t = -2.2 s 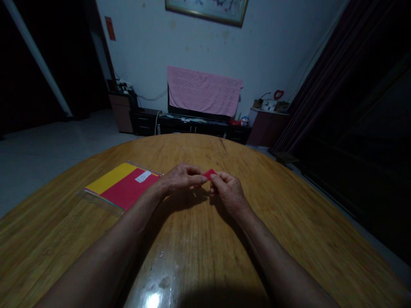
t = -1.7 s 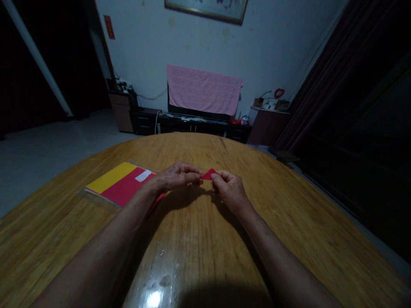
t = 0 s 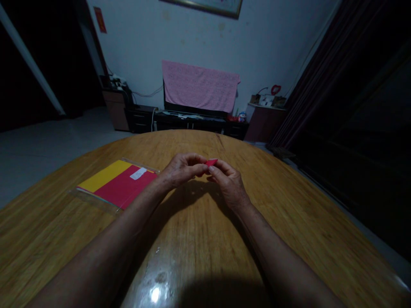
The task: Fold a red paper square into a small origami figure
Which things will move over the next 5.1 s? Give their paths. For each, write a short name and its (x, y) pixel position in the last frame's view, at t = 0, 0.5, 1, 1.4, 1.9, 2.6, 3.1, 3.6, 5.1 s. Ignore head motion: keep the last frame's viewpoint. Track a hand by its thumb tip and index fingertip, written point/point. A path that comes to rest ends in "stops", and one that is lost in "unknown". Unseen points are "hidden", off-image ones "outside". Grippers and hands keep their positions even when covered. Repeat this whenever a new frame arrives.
small folded red origami paper: (211, 163) (209, 166) (215, 167) (218, 168) (209, 168) (207, 169) (209, 173) (208, 175) (208, 165)
left hand: (209, 167)/(207, 166) (208, 175)/(207, 167) (209, 174)/(216, 168) (210, 173)/(217, 167) (207, 169)/(211, 168) (204, 168)/(209, 168) (210, 172)/(214, 170) (208, 170)/(208, 173) (208, 167)/(205, 171)
right hand: (209, 166)/(207, 163) (209, 168)/(207, 166) (213, 168)/(212, 162) (215, 169)/(214, 164) (209, 172)/(209, 165) (210, 164)/(206, 169) (210, 168)/(209, 172) (208, 169)/(207, 173) (205, 170)/(205, 166)

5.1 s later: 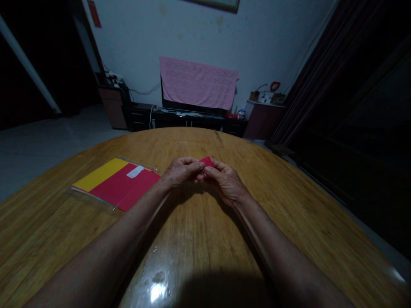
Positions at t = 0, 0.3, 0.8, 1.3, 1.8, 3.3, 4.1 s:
small folded red origami paper: (206, 163) (206, 163) (206, 164) (205, 167) (202, 173) (204, 174) (201, 178)
left hand: (207, 164)/(203, 168) (207, 166)/(202, 170) (205, 165)/(202, 169) (202, 166)/(201, 172) (202, 169)/(200, 171) stops
right hand: (204, 167)/(203, 163) (202, 169)/(203, 165) (201, 171)/(203, 167) (209, 164)/(208, 172) (203, 168)/(203, 174) (203, 171)/(203, 173) (199, 174)/(199, 178)

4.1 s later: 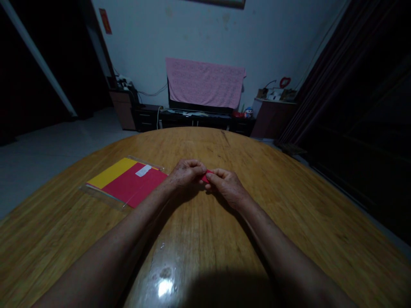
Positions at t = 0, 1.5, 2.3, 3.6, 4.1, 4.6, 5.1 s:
small folded red origami paper: (207, 177) (207, 176) (207, 177) (210, 166) (209, 170) stops
left hand: (206, 170)/(205, 174) (207, 174)/(206, 175) (206, 171)/(206, 174) (212, 171)/(211, 166) (208, 169)/(209, 171) (210, 173)/(211, 177) (209, 171)/(211, 175)
right hand: (205, 173)/(205, 177) (208, 171)/(206, 172) (208, 170)/(207, 172) (208, 173)/(208, 170) (212, 169)/(206, 166) (211, 169)/(208, 169) (212, 168)/(210, 170)

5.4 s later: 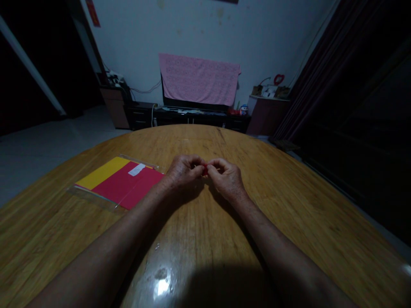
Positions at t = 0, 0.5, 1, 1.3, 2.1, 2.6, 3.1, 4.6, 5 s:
left hand: (206, 170)/(209, 174) (202, 165)/(203, 165) (200, 163)/(202, 164) (203, 165)/(202, 166) (201, 164)/(201, 164) (202, 165)/(203, 164) (201, 164)/(203, 162) (208, 167)/(208, 168) (208, 166)/(209, 167)
right hand: (207, 166)/(206, 169) (203, 171)/(203, 162) (205, 169)/(203, 159) (201, 171)/(200, 160) (202, 169)/(201, 159) (206, 169)/(204, 158) (208, 168)/(207, 161) (208, 165)/(207, 167) (211, 165)/(209, 166)

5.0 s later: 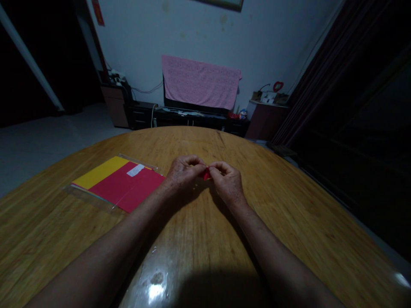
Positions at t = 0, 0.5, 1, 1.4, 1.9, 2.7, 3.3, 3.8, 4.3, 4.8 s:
small folded red origami paper: (207, 174) (206, 171) (207, 167) (208, 164) (208, 164) (211, 166) (210, 167) (208, 169) stops
left hand: (207, 169)/(208, 170) (203, 166)/(202, 167) (200, 160)/(198, 162) (200, 158)/(197, 160) (201, 157)/(196, 159) (205, 161)/(204, 163) (206, 162)/(207, 162) (206, 163)/(207, 163) (204, 161)/(203, 162) (203, 161)/(200, 161)
right hand: (210, 168)/(209, 169) (212, 166)/(211, 167) (217, 162)/(216, 163) (220, 161)/(221, 162) (221, 166)/(221, 165) (220, 168)/(217, 165) (217, 167)/(213, 163) (213, 172)/(208, 169) (208, 174)/(208, 170) (205, 174)/(207, 171)

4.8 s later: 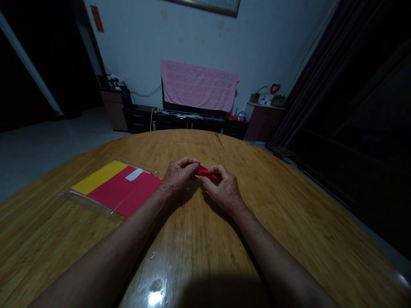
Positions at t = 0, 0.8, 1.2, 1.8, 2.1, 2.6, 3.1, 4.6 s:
left hand: (202, 165)/(199, 165) (205, 173)/(202, 165) (206, 173)/(202, 166) (206, 174)/(204, 166) (207, 178)/(207, 172) (201, 177)/(207, 174) (202, 177)/(208, 174) (205, 175)/(208, 176)
right hand: (203, 177)/(206, 174) (205, 175)/(207, 165) (205, 175)/(208, 164) (206, 176)/(208, 164) (209, 177)/(208, 166) (211, 179)/(206, 173) (211, 180)/(206, 173) (206, 178)/(203, 176)

